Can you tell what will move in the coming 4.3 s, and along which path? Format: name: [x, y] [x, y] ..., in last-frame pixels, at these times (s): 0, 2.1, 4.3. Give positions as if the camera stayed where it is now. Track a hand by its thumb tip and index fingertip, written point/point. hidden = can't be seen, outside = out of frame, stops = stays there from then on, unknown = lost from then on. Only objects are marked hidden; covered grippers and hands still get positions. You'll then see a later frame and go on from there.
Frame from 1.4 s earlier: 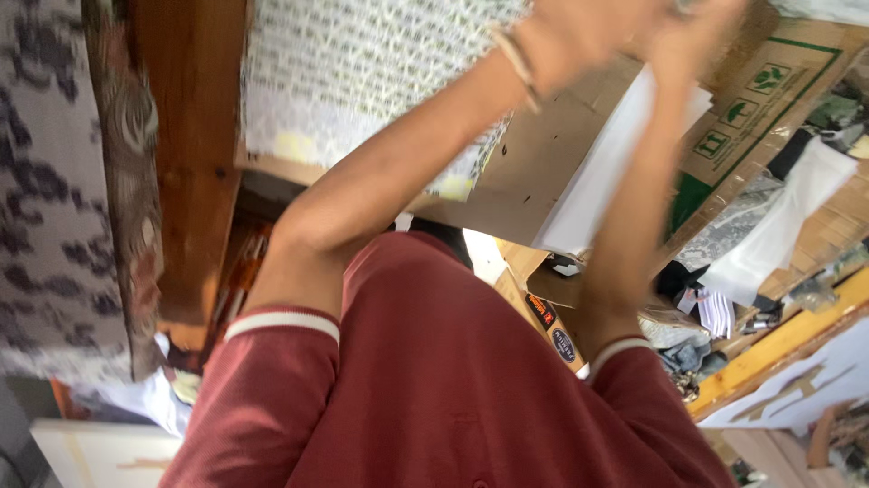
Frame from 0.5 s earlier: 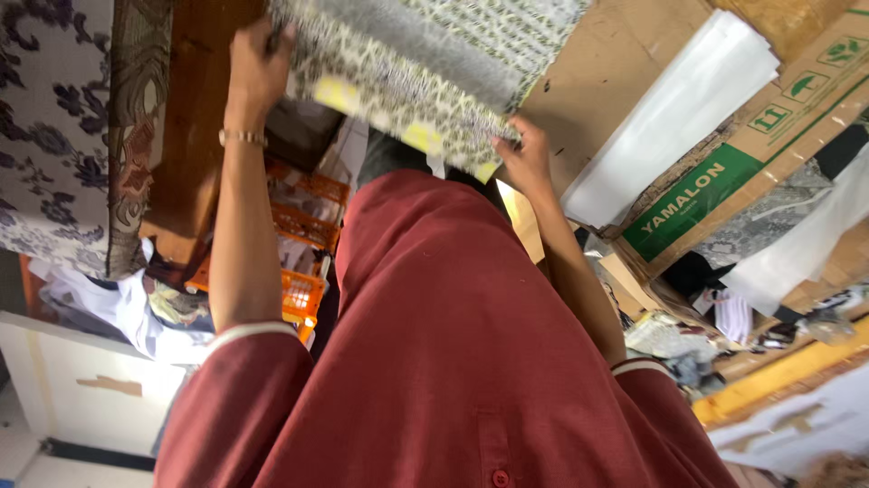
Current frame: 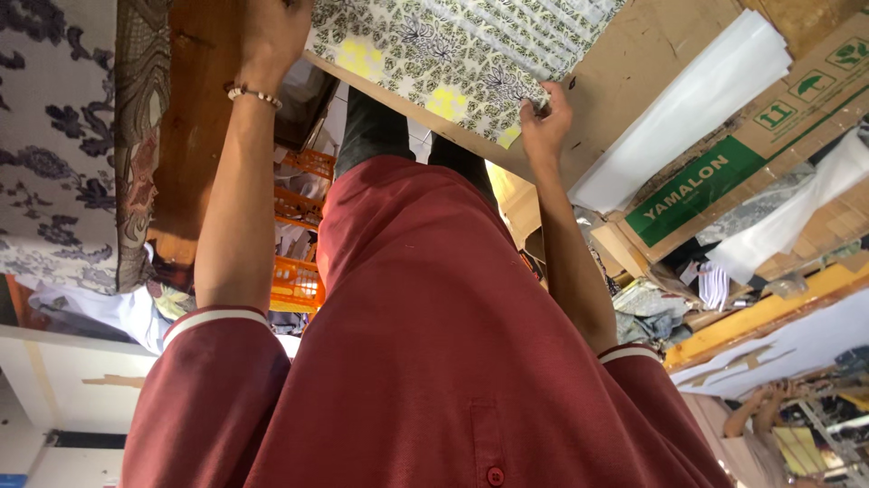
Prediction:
patterned fabric piece with yellow marks: [421, 70] [552, 140] hidden
white interfacing strip: [682, 111] [662, 158] [412, 63]
left hand: outside [604, 163]/[623, 142] outside
right hand: [525, 100]/[537, 85] [672, 79]/[685, 75] [515, 92]/[529, 80]

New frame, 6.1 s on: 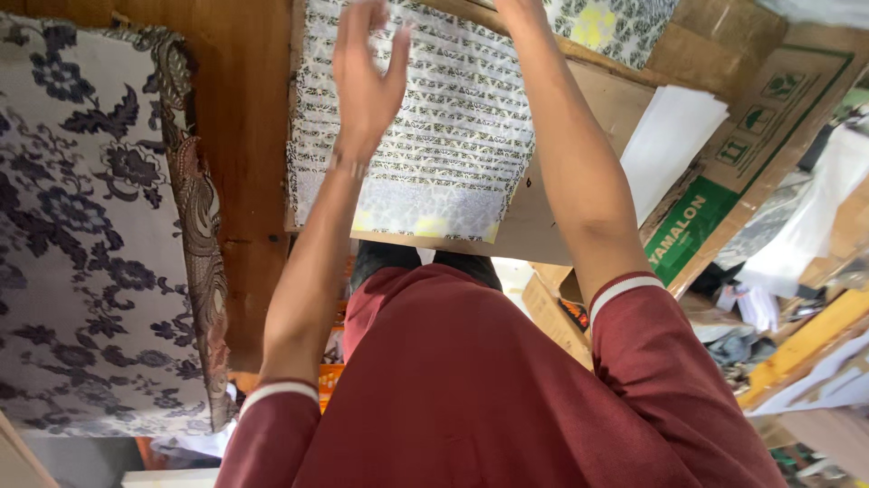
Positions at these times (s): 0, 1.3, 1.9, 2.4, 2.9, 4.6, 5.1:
patterned fabric piece with yellow marks: [577, 16] hidden hidden [525, 292] [394, 246] [348, 211] [348, 211]

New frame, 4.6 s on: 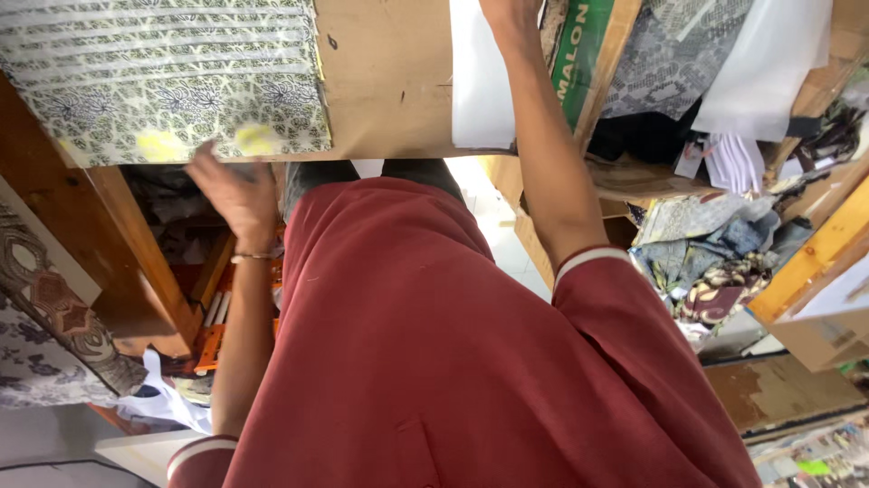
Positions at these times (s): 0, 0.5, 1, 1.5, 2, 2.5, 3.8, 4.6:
white interfacing strip: [486, 47] [486, 47] [512, 42] [339, 80] [188, 141] [210, 128] [174, 124] [174, 124]
left hand: [254, 162]/[215, 145] [280, 143]/[240, 121] [368, 114]/[323, 81] [330, 87]/[335, 80] [97, 161]/[81, 153] [121, 135]/[109, 152] [390, 106]/[375, 84] [145, 159]/[145, 156]

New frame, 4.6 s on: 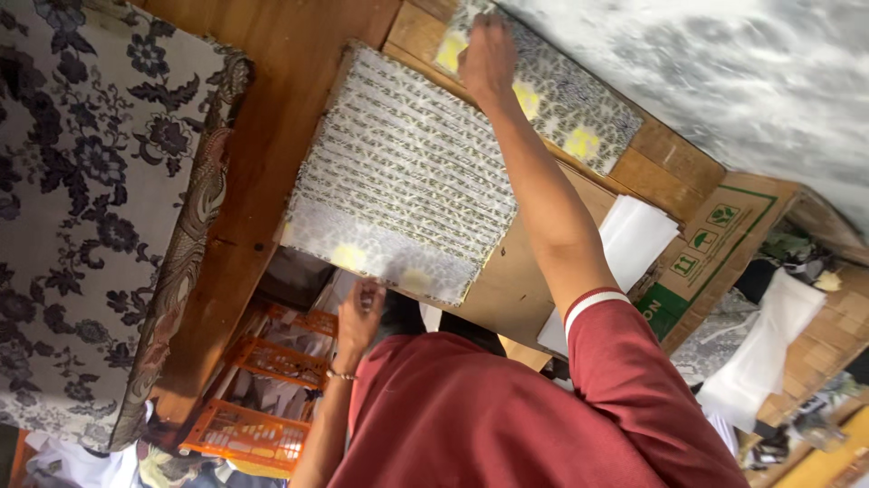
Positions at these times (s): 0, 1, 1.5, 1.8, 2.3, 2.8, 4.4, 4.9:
patterned fabric piece with yellow marks: [543, 88] [550, 89] [603, 199] [645, 288] [405, 307] [404, 266] [401, 279] [401, 279]
left hand: [382, 288]/[374, 283] [440, 99]/[429, 83] unknown
right hand: [471, 48]/[479, 22] [494, 47]/[494, 44] unknown

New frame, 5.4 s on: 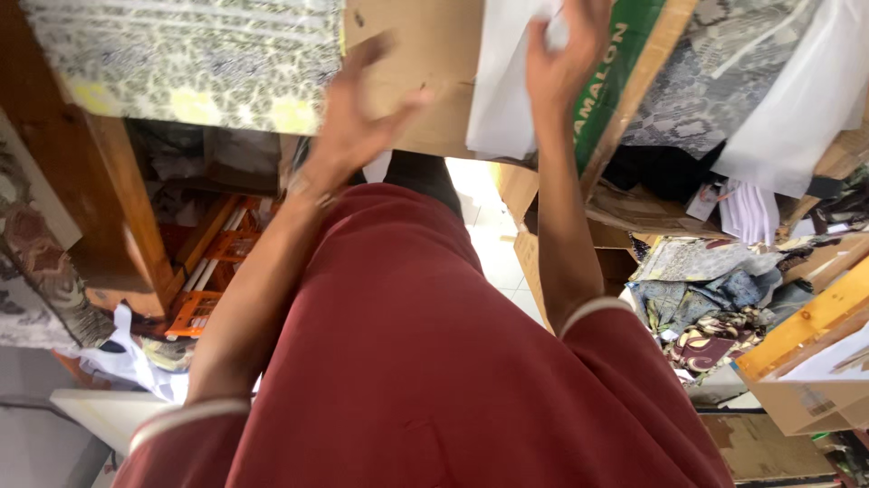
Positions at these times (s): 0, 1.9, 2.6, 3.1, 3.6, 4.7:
white interfacing strip: [513, 61] [197, 88] [137, 105] stops
stack of white interfacing strips: [511, 68] [511, 68] [514, 5] [527, 26] [174, 121] outside
left hand: [422, 100]/[387, 41] [98, 84]/[79, 86] [425, 122]/[415, 81] [486, 41]/[492, 51] [84, 96]/[111, 77] outside
right hand: [518, 39]/[531, 15] [298, 77]/[298, 48] [485, 46]/[564, 20] [510, 93]/[509, 62] [332, 171]/[343, 122] outside

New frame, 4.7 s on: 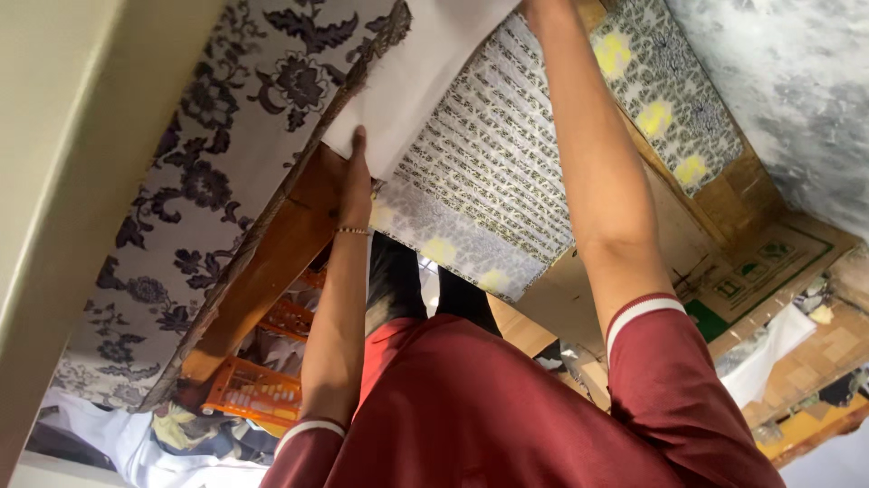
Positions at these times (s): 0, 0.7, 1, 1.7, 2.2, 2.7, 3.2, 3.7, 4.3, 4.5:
stack of white interfacing strips: [421, 61] [412, 32] [408, 36] [410, 18] [437, 7] outside outside outside stops
patterned fabric piece with yellow marks: [665, 88] [665, 88] [665, 88] [665, 88] [665, 88] [665, 88] [665, 88] [671, 95] [710, 97] [739, 212]
left hand: [360, 125]/[318, 125] [352, 110]/[324, 108] [356, 100]/[334, 94] [353, 65]/[323, 74] [407, 35]/[362, 39] [367, 27]/[352, 45] [359, 21]/[351, 59] [642, 87]/[620, 54] [828, 146]/[820, 136] [856, 302]/outside
right hand: [492, 17]/[500, 2] outside [512, 5]/outside [643, 202]/[666, 189] [641, 201]/[664, 187] [672, 198]/[699, 184] [653, 29]/outside [672, 43]/[674, 46] [707, 145]/[689, 127] [734, 220]/[727, 191]

